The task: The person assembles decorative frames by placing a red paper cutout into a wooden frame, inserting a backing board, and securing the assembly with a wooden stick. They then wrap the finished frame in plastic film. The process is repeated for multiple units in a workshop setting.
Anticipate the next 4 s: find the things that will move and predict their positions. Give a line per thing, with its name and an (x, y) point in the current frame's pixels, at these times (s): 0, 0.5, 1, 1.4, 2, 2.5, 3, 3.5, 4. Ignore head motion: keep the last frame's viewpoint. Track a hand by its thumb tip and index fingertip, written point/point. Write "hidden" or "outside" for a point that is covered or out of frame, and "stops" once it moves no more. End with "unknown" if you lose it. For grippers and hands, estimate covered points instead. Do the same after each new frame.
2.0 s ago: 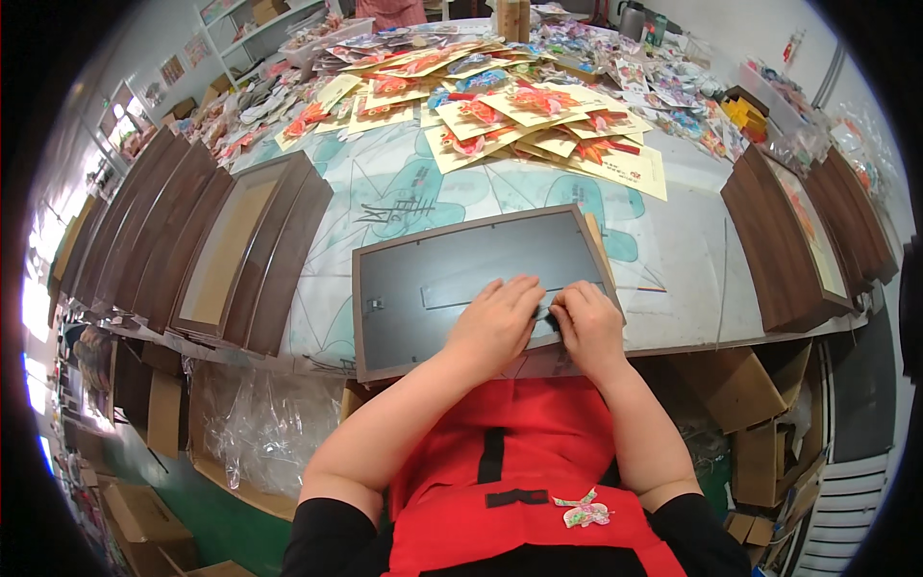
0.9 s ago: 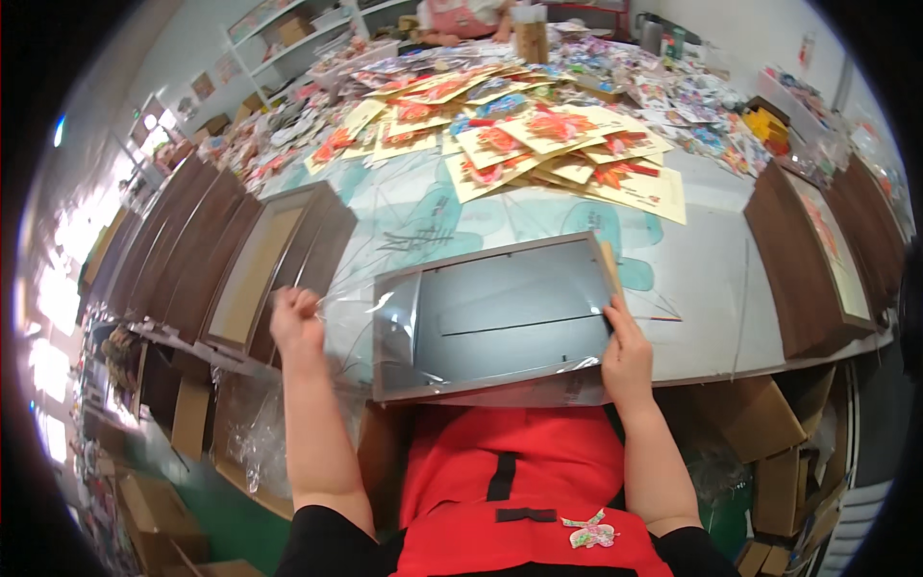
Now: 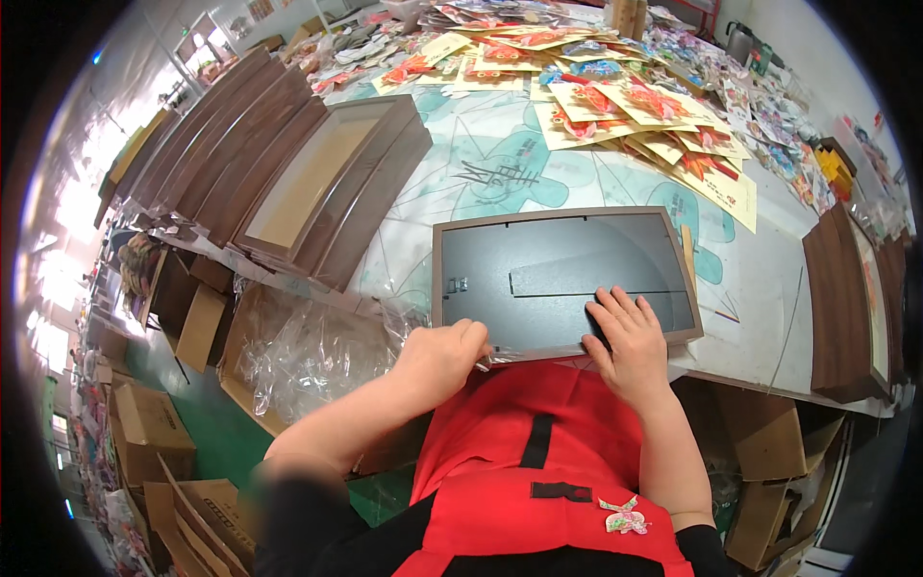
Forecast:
dark wooden frame with black backing: (562, 284) (554, 298) (546, 294) (551, 297) (709, 172) (716, 181) (685, 200) (766, 179) (812, 184)
clear plastic film wrap: (433, 335) (424, 357) (415, 374) (421, 351) (662, 169) (607, 191) (564, 200) (587, 280) (356, 330)
left hand: (483, 354)/(474, 345) (465, 394)/(451, 391) (431, 390)/(432, 391) (452, 376)/(456, 361) (647, 231)/(656, 224) (519, 194)/(531, 200) (481, 148)/(505, 154) (557, 300)/(555, 238) (311, 338)/(316, 341)
right hand: (588, 339)/(595, 305) (583, 345)/(591, 310) (571, 351)/(586, 310) (560, 381)/(581, 319) (726, 287)/(768, 231) (759, 254)/(780, 235) (777, 270)/(799, 238) (859, 284)/(853, 255) (880, 279)/(885, 271)

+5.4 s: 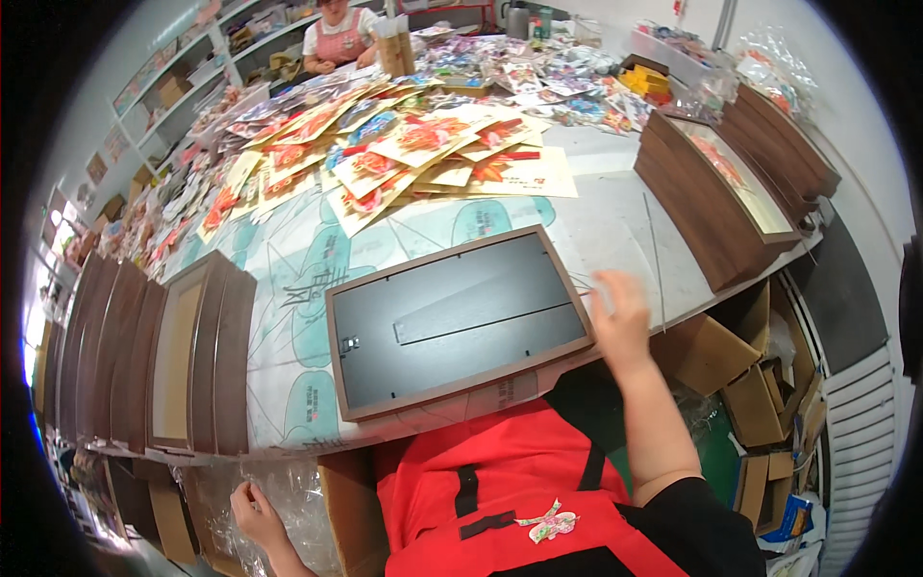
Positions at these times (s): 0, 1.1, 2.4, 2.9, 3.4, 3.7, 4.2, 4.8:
dark wooden frame with black backing: (459, 320) (396, 336) (419, 327) stops
flat wooden stick: hidden (507, 266) (444, 420) (408, 369) (402, 369) (406, 369) (402, 367) (408, 346)
left hand: (257, 489)/(249, 482) (303, 412)/(295, 391) (408, 413)/(396, 378) (392, 399)/(372, 364) (395, 398)/(377, 370) (395, 398)/(377, 369) (394, 399)/(369, 360) (395, 398)/(373, 359)
right hand: (597, 298)/(600, 282) (515, 285)/(524, 273) (467, 422)/(449, 418) (412, 365)/(424, 360) (408, 366)/(420, 361) (413, 364)/(426, 358) (413, 367)/(399, 365) (408, 368)/(392, 372)

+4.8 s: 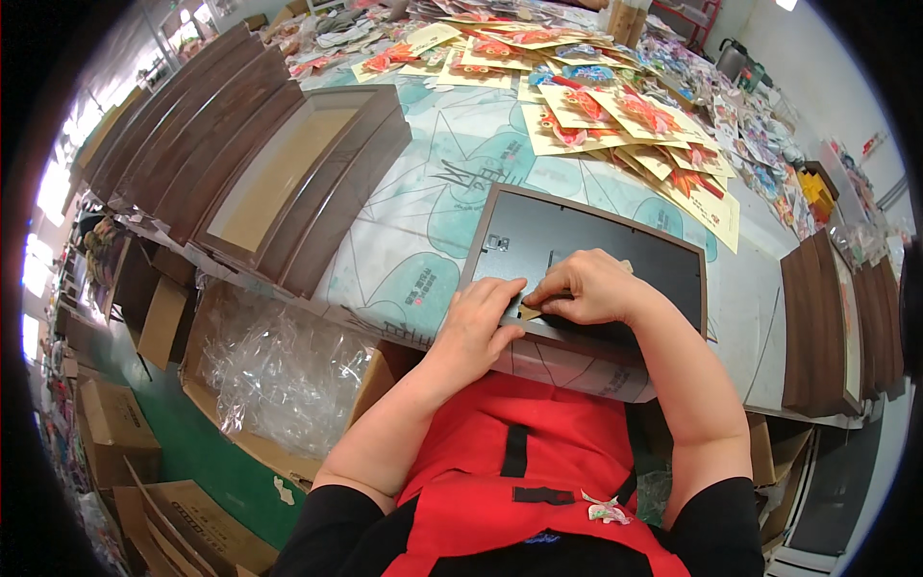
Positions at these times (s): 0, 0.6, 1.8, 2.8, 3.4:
flat wooden stick: (570, 291) (575, 287) (577, 242) (647, 261) (651, 256)
left hand: (516, 331)/(521, 283) (502, 309)/(501, 272) (476, 276)/(468, 241) stops
right hand: (548, 310)/(528, 304) (549, 300)/(541, 288) (577, 244)/(557, 222) (640, 265)/(630, 241) (647, 250)/(640, 233)

